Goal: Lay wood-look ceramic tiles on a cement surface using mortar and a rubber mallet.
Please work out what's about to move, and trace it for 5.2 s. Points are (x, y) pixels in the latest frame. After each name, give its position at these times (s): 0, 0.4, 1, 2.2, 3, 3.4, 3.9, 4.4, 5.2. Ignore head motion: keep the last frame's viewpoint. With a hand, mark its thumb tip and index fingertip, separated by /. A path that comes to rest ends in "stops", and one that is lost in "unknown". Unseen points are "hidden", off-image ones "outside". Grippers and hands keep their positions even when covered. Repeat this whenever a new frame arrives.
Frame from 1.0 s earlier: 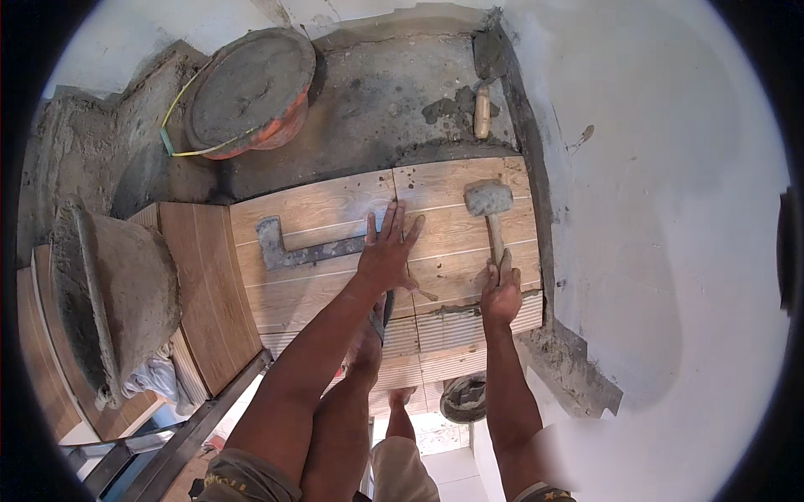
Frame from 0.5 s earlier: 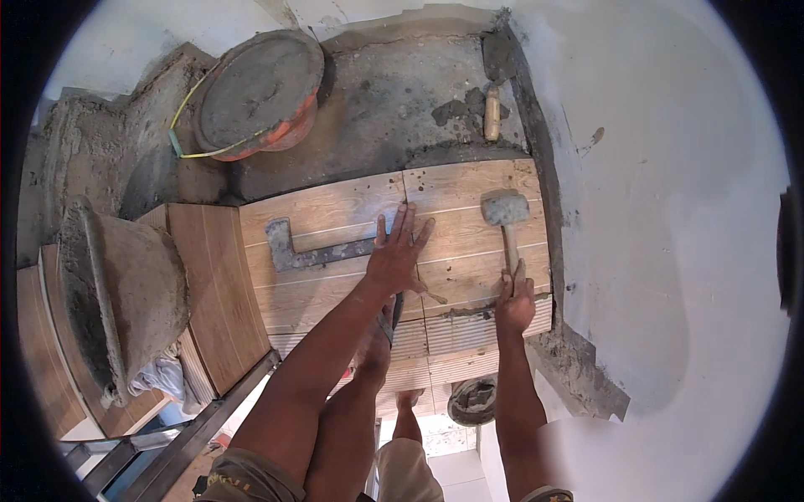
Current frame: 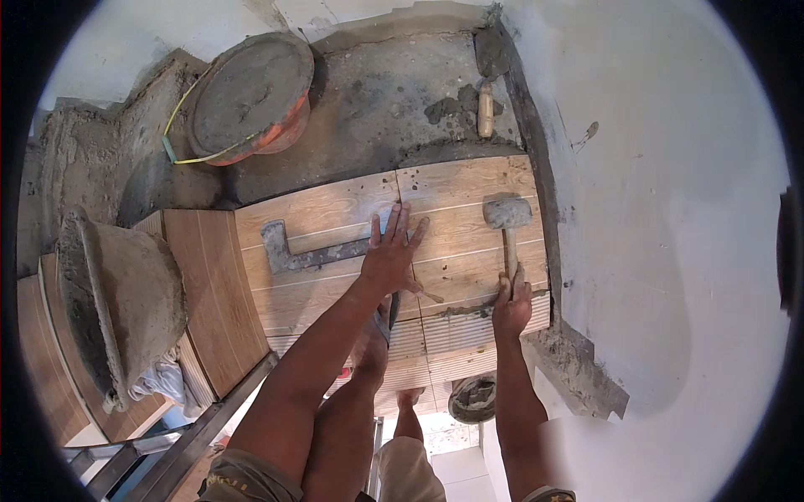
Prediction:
rubber mallet with wooden handle: (509, 231) (501, 232) (447, 201) (459, 213) stops
left hand: (417, 294)/(424, 220) (417, 295)/(424, 220) (417, 295)/(422, 228) (417, 359)/(411, 342) (417, 362)/(416, 338) (428, 356)/(432, 314) (441, 350)/(445, 308) (518, 337)/(522, 297) (438, 365)/(455, 316)
right hand: (506, 279)/(519, 263) (497, 279)/(513, 265) (483, 241)/(486, 222) (533, 315)/(530, 317) (542, 327)/(540, 324) (540, 328)/(538, 328) (541, 332)/(538, 330) (534, 330)/(530, 332) (535, 328)/(531, 327)

